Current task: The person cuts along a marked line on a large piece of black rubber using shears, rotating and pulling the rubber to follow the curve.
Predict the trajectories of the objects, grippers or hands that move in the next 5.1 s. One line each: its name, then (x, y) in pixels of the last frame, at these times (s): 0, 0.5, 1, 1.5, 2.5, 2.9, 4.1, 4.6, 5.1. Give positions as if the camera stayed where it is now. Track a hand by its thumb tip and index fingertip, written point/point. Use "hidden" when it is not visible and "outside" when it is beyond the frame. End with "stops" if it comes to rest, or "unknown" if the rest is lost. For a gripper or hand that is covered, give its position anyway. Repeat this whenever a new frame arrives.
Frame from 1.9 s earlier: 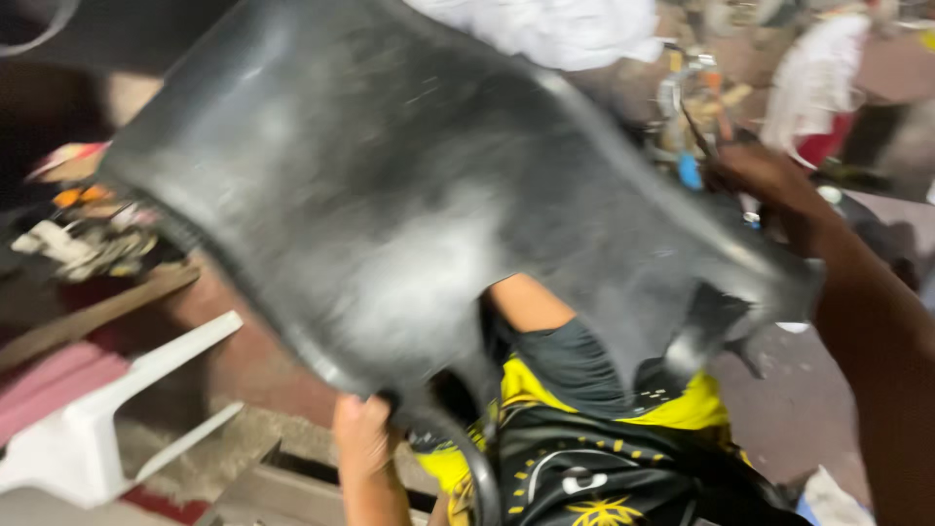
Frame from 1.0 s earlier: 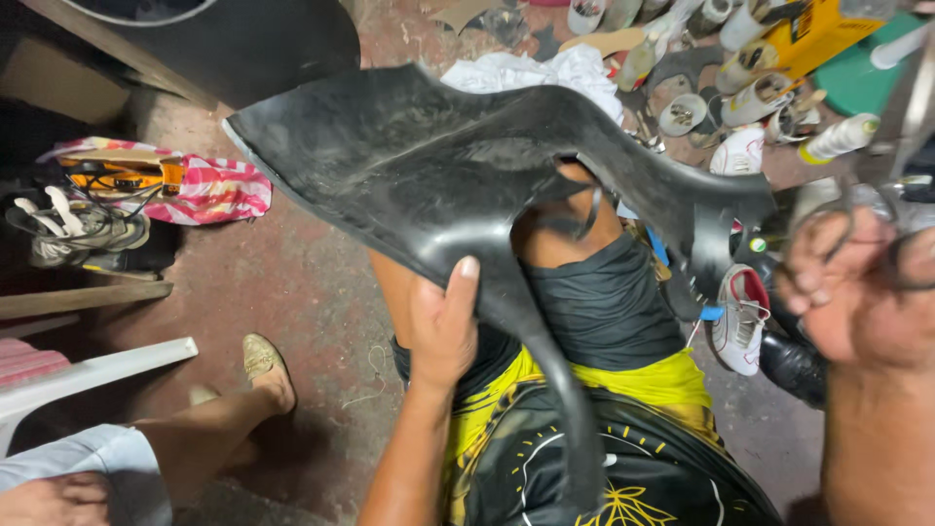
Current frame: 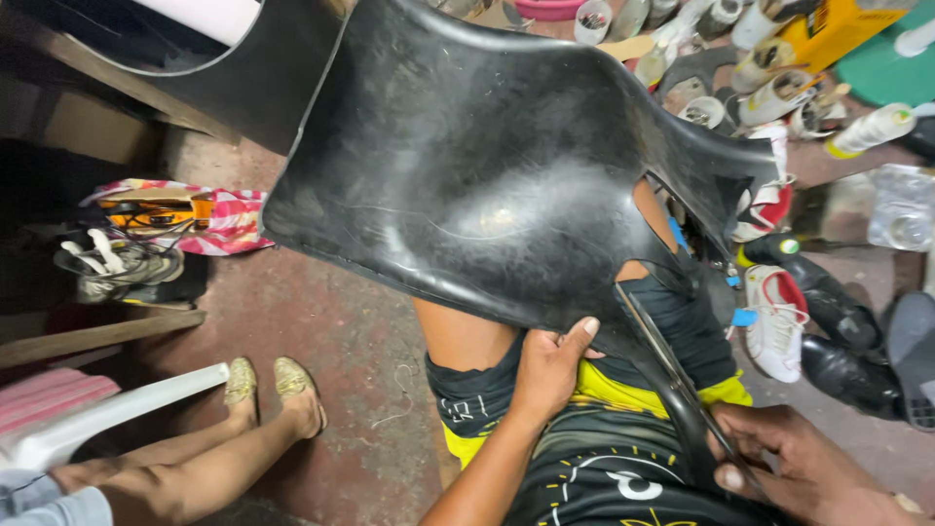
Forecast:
large black rubber sheet: (489, 168) (484, 167) (496, 169) (482, 165) (465, 152) (463, 159) (455, 162) (465, 164) (474, 162)
metal shears: (684, 383) (685, 366) (667, 345) (627, 287) (616, 276) (614, 286) (608, 287) (609, 280) (611, 291)
left hand: (594, 325)/(601, 318) (579, 303)/(568, 276) (566, 298)/(559, 274) (562, 301)/(558, 287) (553, 309)/(551, 299) (552, 313)/(548, 307) (549, 316)/(546, 308) (552, 325)/(546, 315) (549, 324)/(542, 304)
right hand: (715, 481)/(716, 452) (724, 456)/(734, 426) (690, 413)/(716, 406) (640, 341)/(651, 351) (634, 328)/(648, 329) (633, 345)/(656, 337) (631, 352)/(653, 333) (634, 338)/(651, 327) (640, 340)/(648, 339)

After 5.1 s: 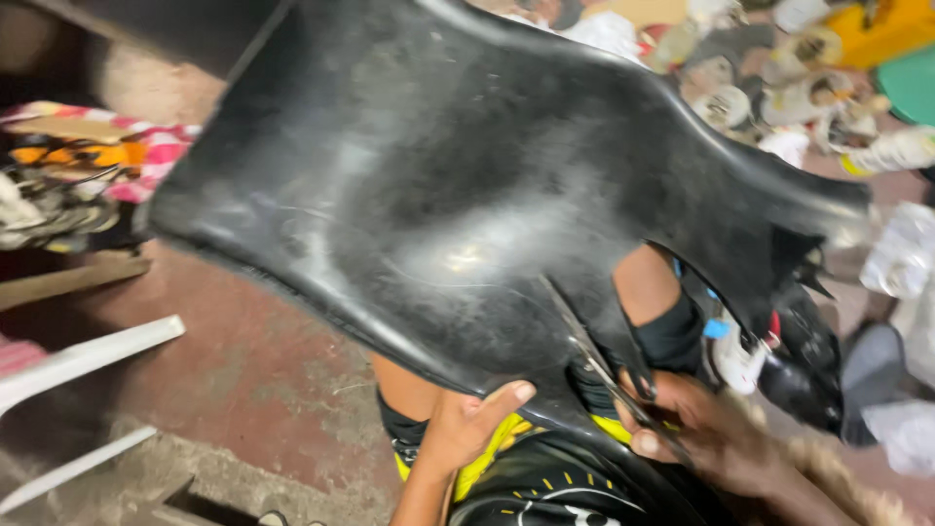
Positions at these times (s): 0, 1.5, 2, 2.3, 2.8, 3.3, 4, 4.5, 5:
metal shears: (602, 365) (570, 360) (565, 351) (563, 348) (565, 351) (565, 347) (565, 341) (566, 341) (597, 365)
left hand: (527, 391)/(522, 361) (485, 388)/(479, 340) (487, 377)/(487, 346) (488, 375)/(490, 349) stops
right hand: (627, 439)/(634, 427) (587, 433)/(596, 416) (581, 430)/(590, 406) (581, 426)/(590, 406) (586, 432)/(595, 411) (585, 421)/(596, 405) (593, 419)/(598, 404) (593, 419)/(579, 390) (621, 426)/(601, 413)

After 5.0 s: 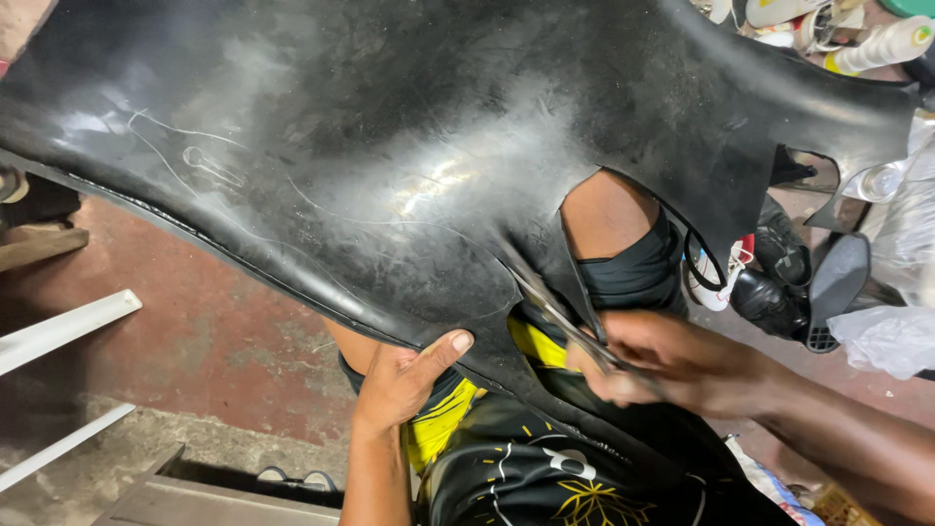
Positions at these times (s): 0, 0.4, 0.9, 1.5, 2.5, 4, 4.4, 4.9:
metal shears: (570, 321) (618, 349) (558, 297) (540, 288) (521, 271) (512, 268) (517, 272) (569, 298)
left hand: (461, 341)/(462, 311) (465, 340)/(464, 309) (459, 344)/(461, 304) (433, 319)/(423, 265) (422, 288)/(413, 257) (424, 290)/(412, 255) stops
right hand: (597, 385)/(575, 371) (673, 418)/(651, 399) (593, 369)/(593, 356) (572, 368)/(611, 346) (555, 337)/(590, 333) (545, 336)/(595, 324) (556, 344)/(590, 334) (618, 360)/(600, 361)

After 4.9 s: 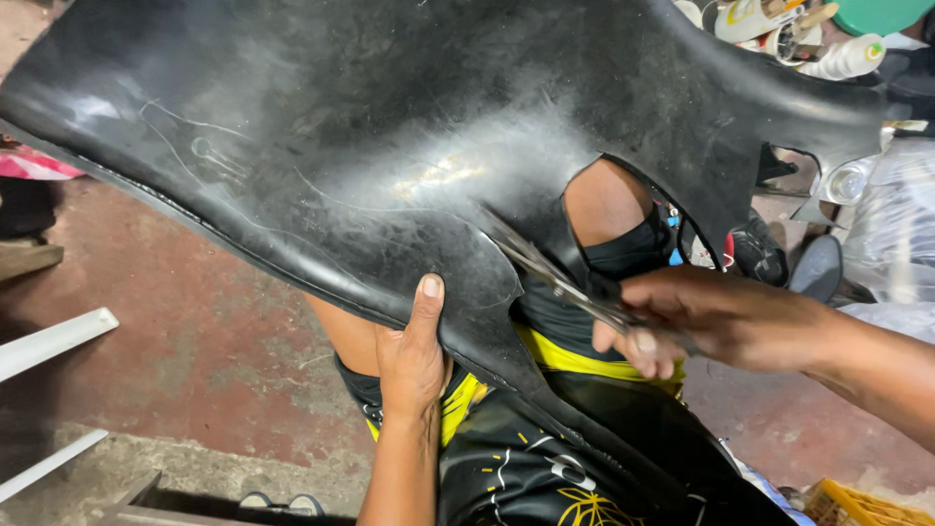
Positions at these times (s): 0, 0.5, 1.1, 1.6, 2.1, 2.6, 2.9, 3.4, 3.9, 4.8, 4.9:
large black rubber sheet: (402, 120) (402, 120) (443, 130) (428, 134) (409, 151) (401, 137) (401, 138) (406, 138) (411, 140) stops
metal shears: (573, 289) (546, 266) (522, 263) (523, 271) (568, 322) (642, 373) (663, 368) (590, 313) (536, 281) stops
left hand: (432, 283)/(412, 247) (430, 283)/(413, 246) (385, 275)/(323, 244) (396, 272)/(332, 234) (412, 296)/(409, 258) (423, 291)/(406, 253) (425, 288)/(415, 254) (426, 287)/(421, 256) (422, 282)/(420, 255) (427, 282)/(427, 255) (426, 284)/(428, 258)
right hand: (623, 347)/(605, 350) (587, 325)/(627, 338) (561, 327)/(567, 333) (568, 327)/(589, 337) (604, 392)/(595, 383) (746, 476)/(689, 457) (741, 454)/(726, 446) (645, 379)/(653, 388) (575, 350)/(594, 344) (584, 354)/(606, 345) (586, 356)/(610, 343)

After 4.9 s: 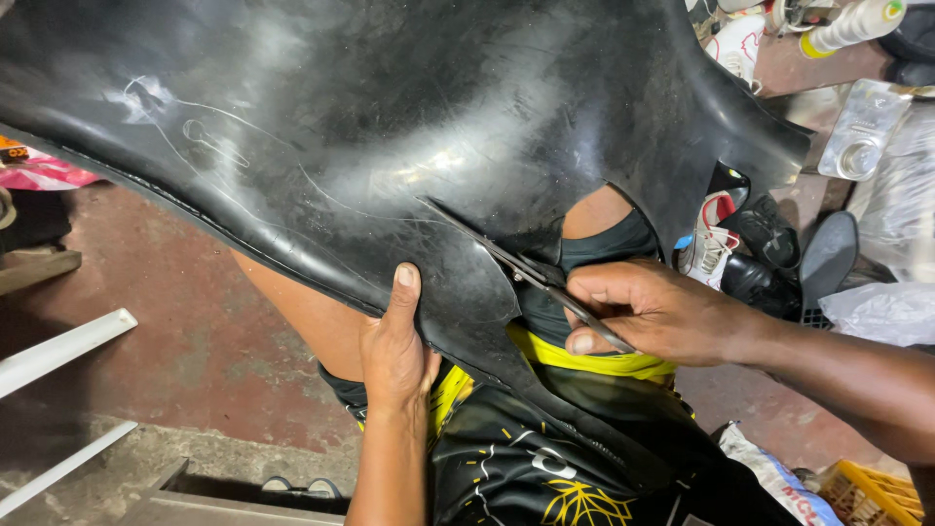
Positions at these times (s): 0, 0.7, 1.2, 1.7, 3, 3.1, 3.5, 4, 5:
metal shears: (523, 270) (515, 266) (508, 261) (509, 261) (505, 256) (496, 252) (496, 250) (508, 248) (502, 244)
left hand: (406, 272)/(410, 246) (404, 276)/(407, 245) (405, 278)/(406, 243) (406, 276)/(402, 239) (414, 277)/(409, 239) (413, 278)/(406, 238) (414, 278)/(406, 240) (392, 280)/(392, 239) (404, 271)/(386, 235)
right hand: (568, 346)/(593, 334) (554, 338)/(590, 330) (548, 324)/(603, 320) (553, 330)/(597, 324) (545, 319)/(606, 306) (539, 308)/(609, 298) (542, 310)/(608, 289) (556, 322)/(612, 281) (555, 304)/(607, 289)

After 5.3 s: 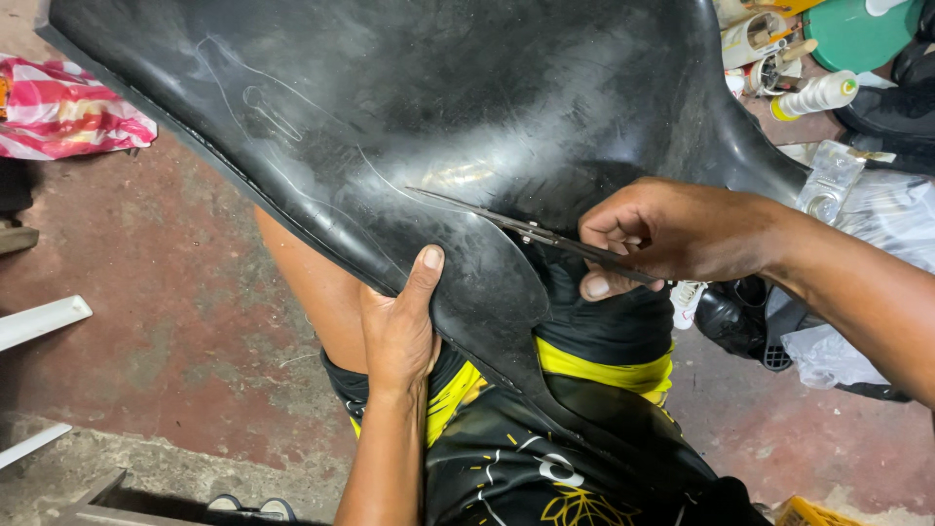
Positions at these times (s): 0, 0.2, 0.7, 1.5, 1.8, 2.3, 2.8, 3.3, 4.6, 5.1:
large black rubber sheet: (435, 114) (437, 117) (440, 113) (441, 97) (465, 105) (477, 115) (480, 118) (482, 118) (469, 122) (463, 120)
metal shears: (532, 232) (519, 229) (527, 227) (570, 254) (547, 271) (533, 270) (536, 270) (536, 272) (519, 261) (518, 260)
left hand: (434, 253)/(420, 218) (435, 253)/(420, 218) (437, 252)/(422, 219) (465, 260)/(454, 225) (455, 263)/(451, 236) (431, 244)/(420, 221) stops
right hand: (579, 293)/(635, 279) (564, 286)/(632, 265) (581, 285)/(637, 267) (627, 339)/(640, 310) (584, 352)/(632, 324) (569, 345)/(610, 339) (579, 341)/(618, 333) (579, 346)/(622, 333) (552, 340)/(608, 320) (550, 342)/(593, 322)

